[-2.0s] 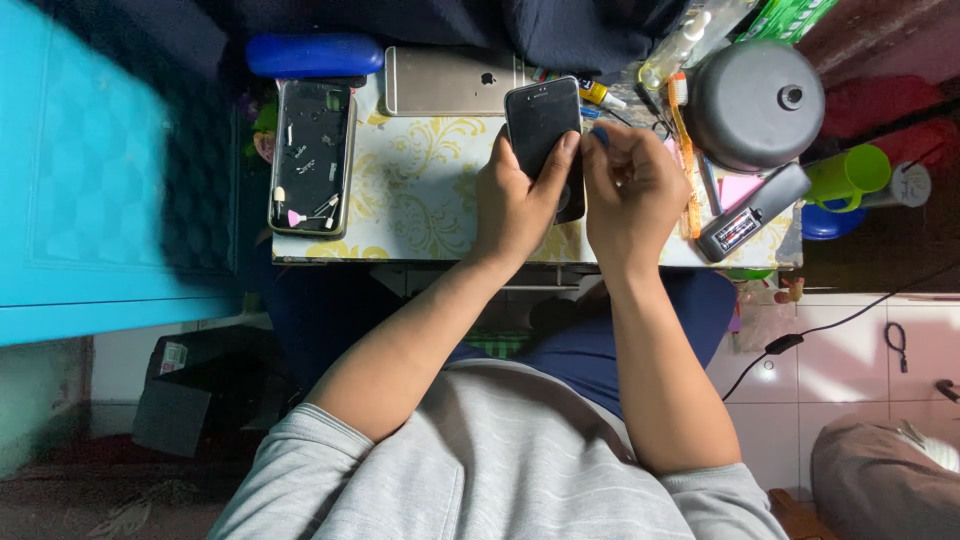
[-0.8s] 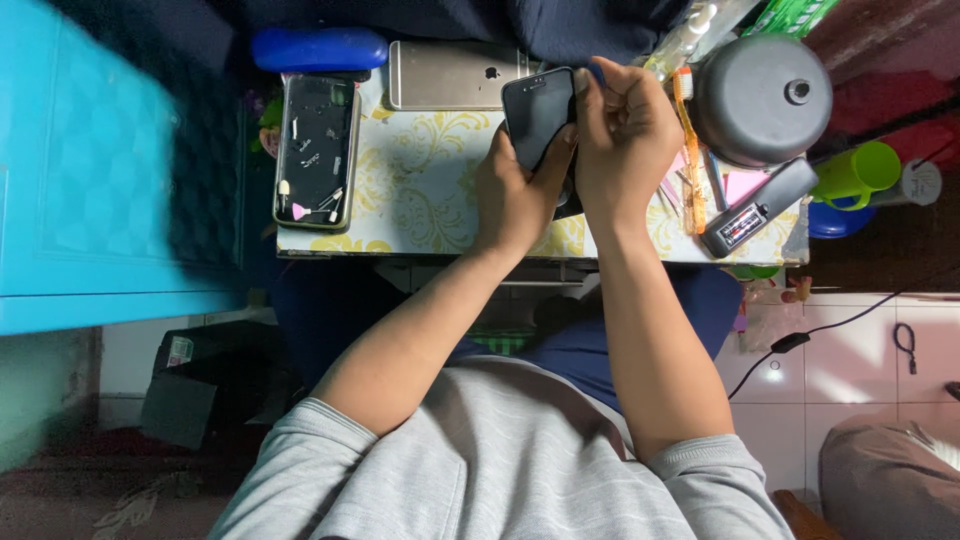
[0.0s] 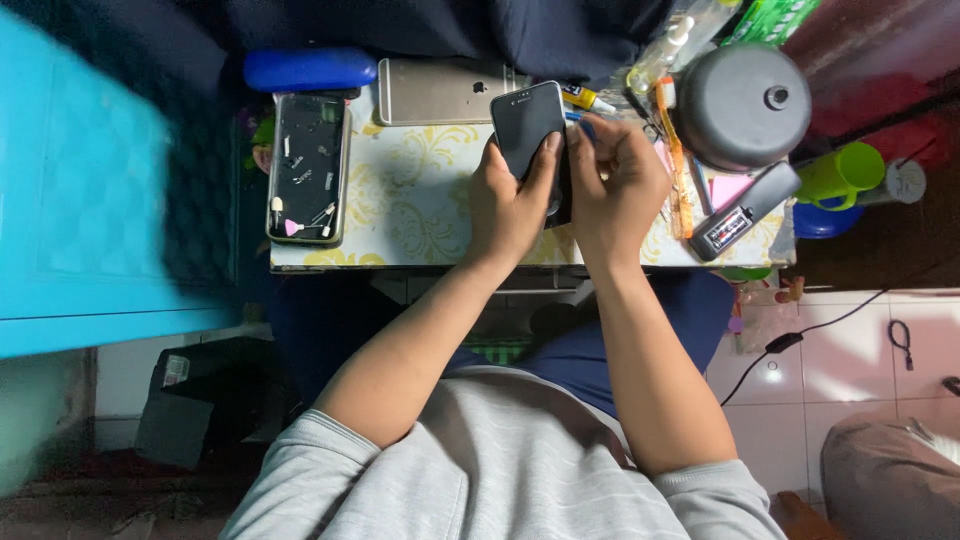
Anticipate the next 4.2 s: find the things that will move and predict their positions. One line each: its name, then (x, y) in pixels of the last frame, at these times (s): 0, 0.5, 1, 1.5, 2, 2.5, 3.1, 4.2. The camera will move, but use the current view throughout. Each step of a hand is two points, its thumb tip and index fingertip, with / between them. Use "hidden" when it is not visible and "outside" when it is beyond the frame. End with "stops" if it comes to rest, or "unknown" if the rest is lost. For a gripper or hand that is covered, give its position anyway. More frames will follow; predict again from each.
black smartphone with suction cup: (534, 150) (531, 150) (525, 146) (526, 144) (564, 199) (518, 206) (507, 203) (496, 197)
blue opening pick: (585, 129) (588, 180) (589, 199) (606, 196) (625, 193) (575, 197) hidden (582, 216)
left hand: (556, 134)/(529, 133) (552, 138)/(525, 138) (545, 131)/(516, 141) (524, 143)/(507, 117) (546, 201)/(531, 177) (469, 174)/(474, 183) (526, 225)/(539, 172) (525, 213)/(513, 185)
right hand: (579, 129)/(587, 123) (584, 179)/(593, 174) (587, 201)/(595, 197) (588, 173)/(575, 175) (618, 211)/(610, 204) (572, 222)/(565, 216) (571, 177)/(556, 181) (605, 213)/(607, 203)

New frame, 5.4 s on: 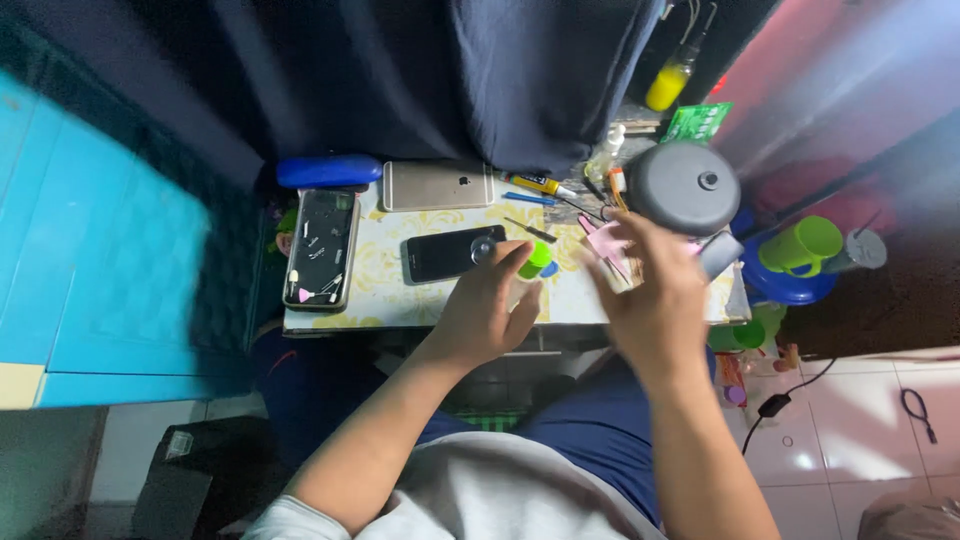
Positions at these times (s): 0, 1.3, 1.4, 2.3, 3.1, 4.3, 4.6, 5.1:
clear bottle with green cap: (522, 276) (453, 270) (446, 274) (446, 282) (454, 277) (469, 295) (518, 241) (692, 87)
orange toothbrush: (624, 213) (517, 295) (510, 303) (507, 308) (512, 301) (527, 285) (564, 294) (555, 291)
left hand: (537, 289)/(537, 243) (436, 275)/(478, 239) (427, 284)/(471, 247) (427, 294)/(464, 253) (447, 297)/(471, 246) (478, 310)/(494, 266) (542, 252)/(562, 212) (696, 100)/(752, 40)
right hand: (583, 257)/(611, 213) (535, 312)/(533, 298) (521, 316)/(522, 306) (517, 319)/(517, 322) (524, 315)/(523, 318) (532, 309)/(527, 305) (550, 310)/(549, 305) (554, 308)/(555, 306)

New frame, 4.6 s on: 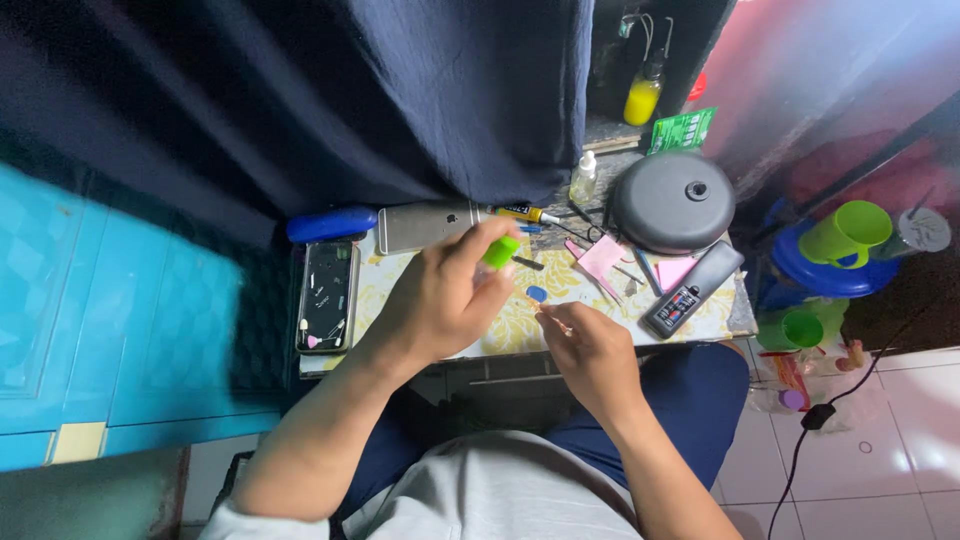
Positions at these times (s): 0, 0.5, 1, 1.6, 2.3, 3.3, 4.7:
clear bottle with green cap: (489, 264) (652, 94) (624, 125) (587, 162) stops
orange toothbrush: (543, 309) (538, 304) (547, 308) (582, 302) (598, 337) (539, 317) (537, 331)
left hand: (507, 274)/(522, 235) (659, 105)/(698, 43) (624, 139)/(635, 127) (573, 223)/(560, 194) (537, 307)/(533, 304) (517, 308)/(525, 298) (499, 290)/(519, 293)
right hand: (545, 322)/(543, 318) (549, 320)/(552, 317) (552, 316)/(556, 319) (588, 313)/(587, 303) (618, 366)/(615, 354) (569, 356)/(541, 328) (563, 365)/(539, 342)

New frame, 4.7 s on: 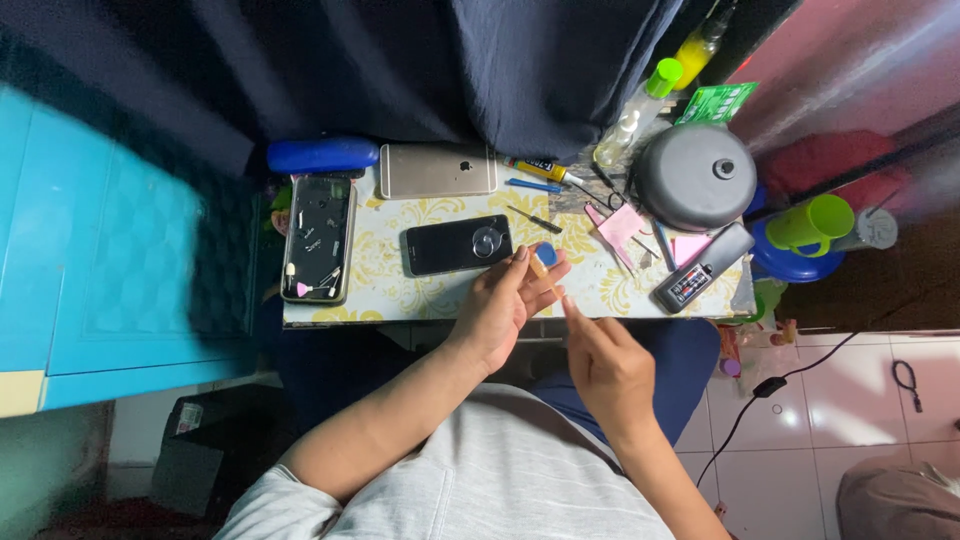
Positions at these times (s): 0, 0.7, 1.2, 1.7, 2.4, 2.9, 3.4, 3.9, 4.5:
orange toothbrush: (561, 294) (575, 292) (573, 277) (564, 288) (571, 285) (573, 279) (570, 289) (573, 290) (560, 296)
right hand: (583, 330)/(564, 306) (590, 329)/(576, 303) (589, 318)/(576, 291) (579, 325)/(564, 299) (582, 322)/(579, 295) (588, 315)/(581, 292) (587, 327)/(578, 302) (592, 329)/(578, 300) (579, 330)/(562, 303)

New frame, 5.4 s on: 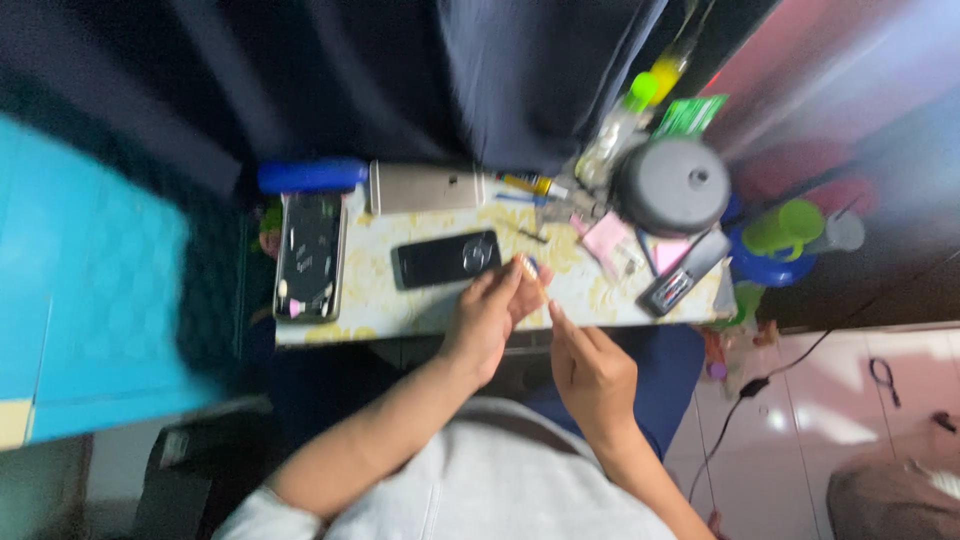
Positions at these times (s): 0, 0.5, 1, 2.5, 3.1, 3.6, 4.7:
black smartphone with suction cup: (447, 260) (447, 260) (447, 260) (479, 251) (478, 257) (496, 238) (490, 232)
blue opening pick: (533, 266) (511, 264) (546, 302) (573, 287) (571, 286) (549, 270) (540, 257)
orange toothbrush: (552, 303) (624, 270) (624, 245) stops
left hand: (520, 264)/(529, 259) (499, 261)/(506, 251) (549, 299)/(544, 290) (483, 253)/(481, 252) (500, 284)/(481, 258) (512, 220)/(469, 217) (494, 208)/(454, 195)
right hand: (566, 331)/(551, 308) (632, 302)/(640, 298) (590, 284)/(596, 275) (576, 290)/(573, 291) (576, 291)/(572, 292) (552, 273)/(552, 268) (543, 260)/(542, 259)

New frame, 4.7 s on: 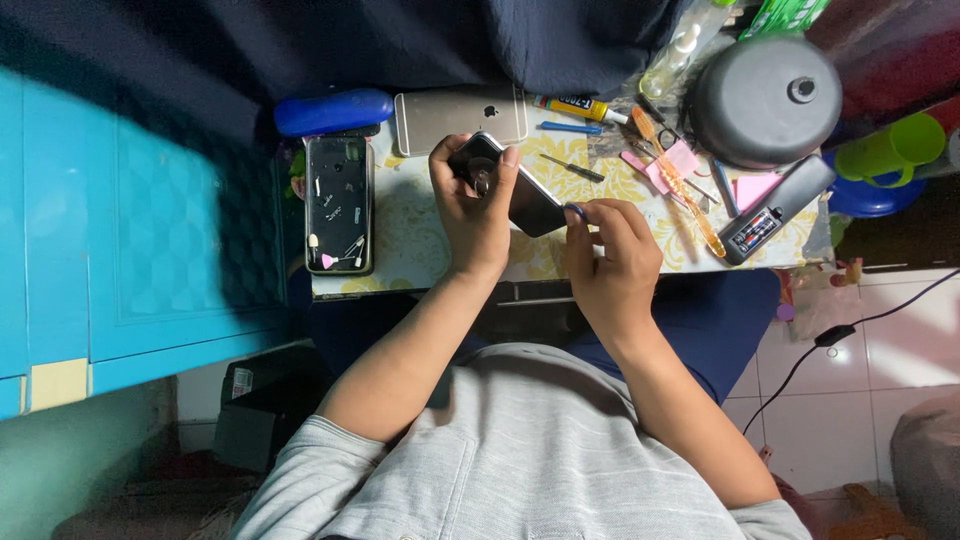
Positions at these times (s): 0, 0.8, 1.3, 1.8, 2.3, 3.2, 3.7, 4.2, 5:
blue opening pick: (574, 212) (562, 193) (556, 173) (547, 134) (560, 149) (583, 175) (555, 150) (547, 152) (546, 149)
left hand: (517, 153)/(470, 139) (523, 158)/(481, 142) (523, 158)/(491, 141) (539, 163)/(513, 143) (499, 140)/(491, 135) (519, 159)/(505, 161) (542, 165)/(520, 159) (528, 158)/(519, 166) (533, 156)/(526, 165)
right hand: (578, 214)/(576, 214) (571, 193)/(568, 196) (563, 172)/(563, 179) (551, 138)/(552, 149) (582, 180)/(559, 184) (582, 185)/(562, 174) (564, 149)/(567, 135) (558, 148)/(560, 141) (556, 143)/(559, 134)

